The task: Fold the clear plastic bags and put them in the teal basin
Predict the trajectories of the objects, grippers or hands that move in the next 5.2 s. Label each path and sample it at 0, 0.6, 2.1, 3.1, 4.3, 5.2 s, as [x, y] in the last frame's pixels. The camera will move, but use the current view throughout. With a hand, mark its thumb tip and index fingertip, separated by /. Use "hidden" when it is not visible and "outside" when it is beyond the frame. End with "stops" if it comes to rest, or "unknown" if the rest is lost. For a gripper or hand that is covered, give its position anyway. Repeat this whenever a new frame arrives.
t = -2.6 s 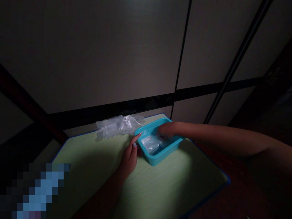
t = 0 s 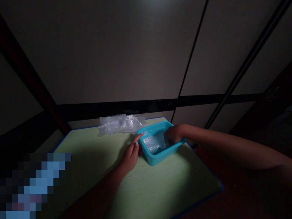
teal plastic basin: [161, 143] [162, 143] [159, 142] [160, 143] [170, 135] [169, 135]
folded clear plastic bag: [157, 142] [157, 142] [156, 142] [155, 142] [164, 136] [164, 136]
large clear plastic bag: [112, 127] [112, 127] [112, 127] [112, 127] [110, 130] [100, 146]
left hand: [138, 141]/[142, 135] [137, 142]/[142, 134] [137, 143]/[142, 136] [137, 143]/[142, 136] [114, 137]/[115, 134] [95, 142]/[92, 140]
right hand: [176, 147]/[173, 148] [170, 141]/[167, 144] [166, 140]/[161, 138] [164, 142]/[162, 141] [170, 146]/[170, 141] [125, 142]/[131, 129]

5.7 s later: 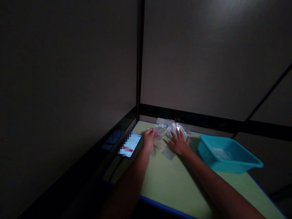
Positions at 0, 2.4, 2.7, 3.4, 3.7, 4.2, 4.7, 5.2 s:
large clear plastic bag: [156, 135] hidden [165, 150] [176, 161] [173, 158] [173, 171] [177, 168] [175, 161]
right hand: [168, 139]/[171, 133] [181, 144]/[178, 147] [187, 141]/[182, 140] [182, 146]/[182, 148] [186, 147]/[182, 150] [181, 155]/[180, 162] [182, 149]/[183, 154] [183, 147]/[183, 149]

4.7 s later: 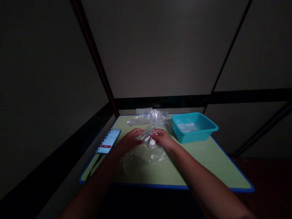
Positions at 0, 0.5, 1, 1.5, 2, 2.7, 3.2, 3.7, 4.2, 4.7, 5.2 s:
large clear plastic bag: [144, 152] [144, 146] [146, 156] [149, 153] [144, 157] [141, 159] [142, 159] [142, 161] [141, 161] [143, 156] [137, 153]
left hand: [144, 142]/[144, 134] [129, 141]/[127, 142] [139, 140]/[139, 134] [143, 136]/[141, 137] [138, 138]/[135, 137] [152, 172]/[152, 151] [137, 133]/[137, 135] [140, 137]/[138, 137] [136, 133]/[133, 136] [141, 145]/[141, 139] [137, 166]/[135, 150]
right hand: [149, 134]/[153, 138] [153, 131]/[154, 134] [150, 137]/[147, 136] [152, 133]/[153, 133] [159, 142]/[159, 142] [148, 138]/[147, 131] [143, 153]/[143, 140] [141, 156]/[141, 141] [141, 156]/[142, 141] [142, 148]/[144, 136] [142, 150]/[143, 138]

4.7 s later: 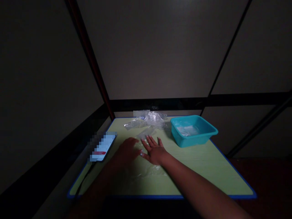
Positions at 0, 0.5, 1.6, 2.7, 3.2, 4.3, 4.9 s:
large clear plastic bag: [141, 162] [135, 160] [137, 162] [139, 162] [139, 164] [134, 163] [140, 161]
left hand: [139, 151]/[139, 144] [135, 175]/[133, 156] [128, 182]/[122, 185] [143, 175]/[140, 157] [135, 168]/[135, 152] [159, 164]/[161, 152] [145, 148]/[146, 138]
right hand: [140, 154]/[142, 140] [141, 156]/[141, 142] [165, 200]/[157, 176] [156, 186]/[152, 163] [157, 187]/[151, 164] [150, 181]/[154, 159] unknown

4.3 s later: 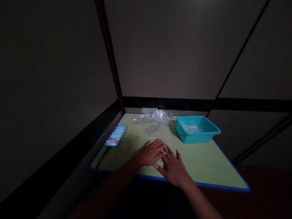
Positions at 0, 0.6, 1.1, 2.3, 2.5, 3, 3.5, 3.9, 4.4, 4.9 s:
large clear plastic bag: [141, 150] [146, 150] [146, 151] [144, 151] [144, 151] [147, 151] stops
left hand: [163, 153]/[166, 144] [151, 140]/[153, 132] [125, 166]/[129, 159] [124, 181]/[130, 176] [124, 178]/[130, 172] [136, 159]/[140, 154] [138, 155]/[141, 149] [140, 152]/[143, 146] [137, 150]/[135, 151] [137, 150]/[136, 152]

